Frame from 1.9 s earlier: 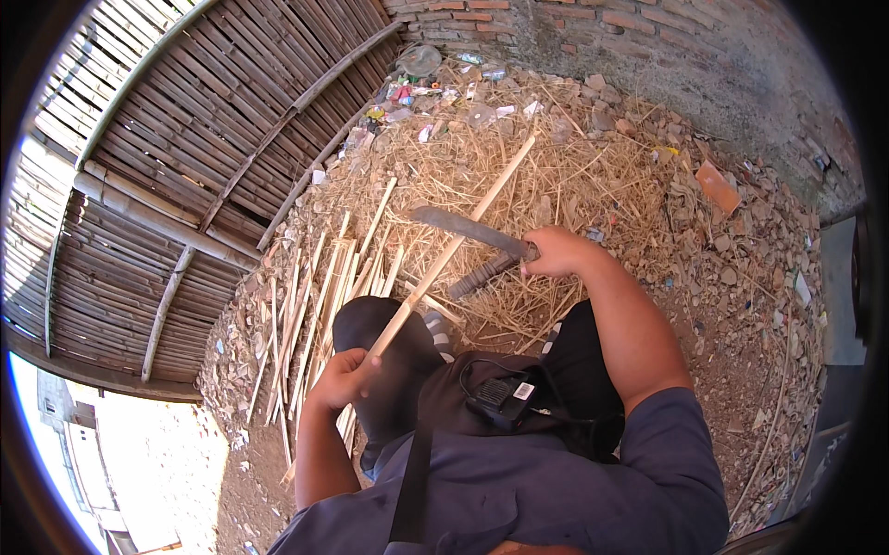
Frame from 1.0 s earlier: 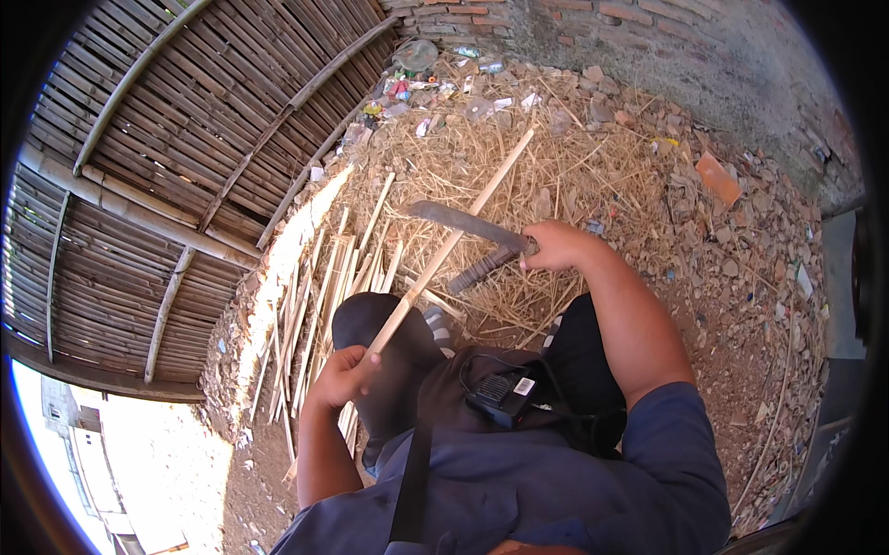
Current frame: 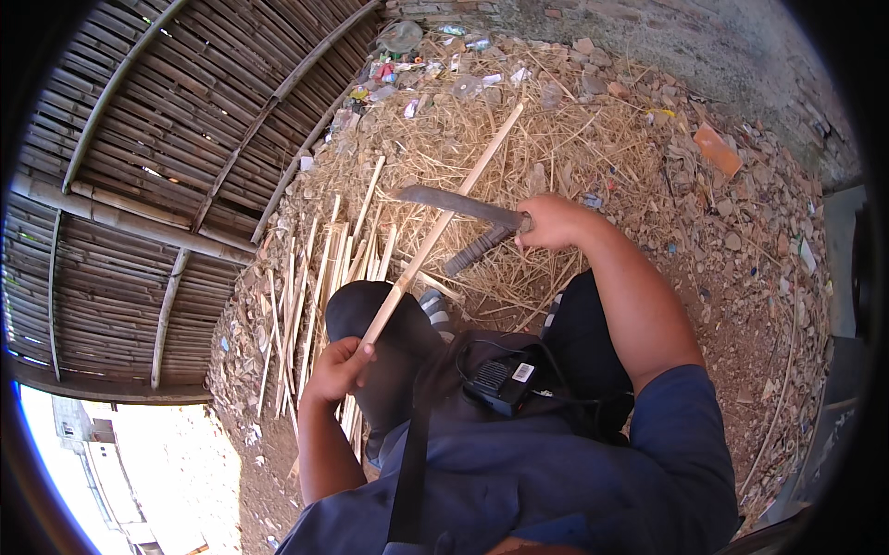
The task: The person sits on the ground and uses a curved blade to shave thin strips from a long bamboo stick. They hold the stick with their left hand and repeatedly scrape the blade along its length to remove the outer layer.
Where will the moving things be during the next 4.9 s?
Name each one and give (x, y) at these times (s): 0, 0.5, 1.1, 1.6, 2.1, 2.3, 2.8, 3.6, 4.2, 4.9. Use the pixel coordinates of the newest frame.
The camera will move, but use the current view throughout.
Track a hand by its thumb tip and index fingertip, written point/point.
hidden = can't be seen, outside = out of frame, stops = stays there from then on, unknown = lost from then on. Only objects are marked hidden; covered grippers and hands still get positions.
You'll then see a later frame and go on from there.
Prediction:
curved machete: (468, 207) (485, 180) (474, 190) (469, 190) (459, 206) (478, 187) (470, 197) (470, 203) (467, 206) (459, 214)
right hand: (520, 244)/(523, 226) (543, 216)/(547, 200) (531, 224)/(532, 208) (528, 228)/(528, 211) (522, 237)/(520, 220) (533, 226)/(533, 210) (529, 234)/(529, 216) (529, 237)/(528, 221) (527, 240)/(523, 223) (523, 243)/(523, 228)

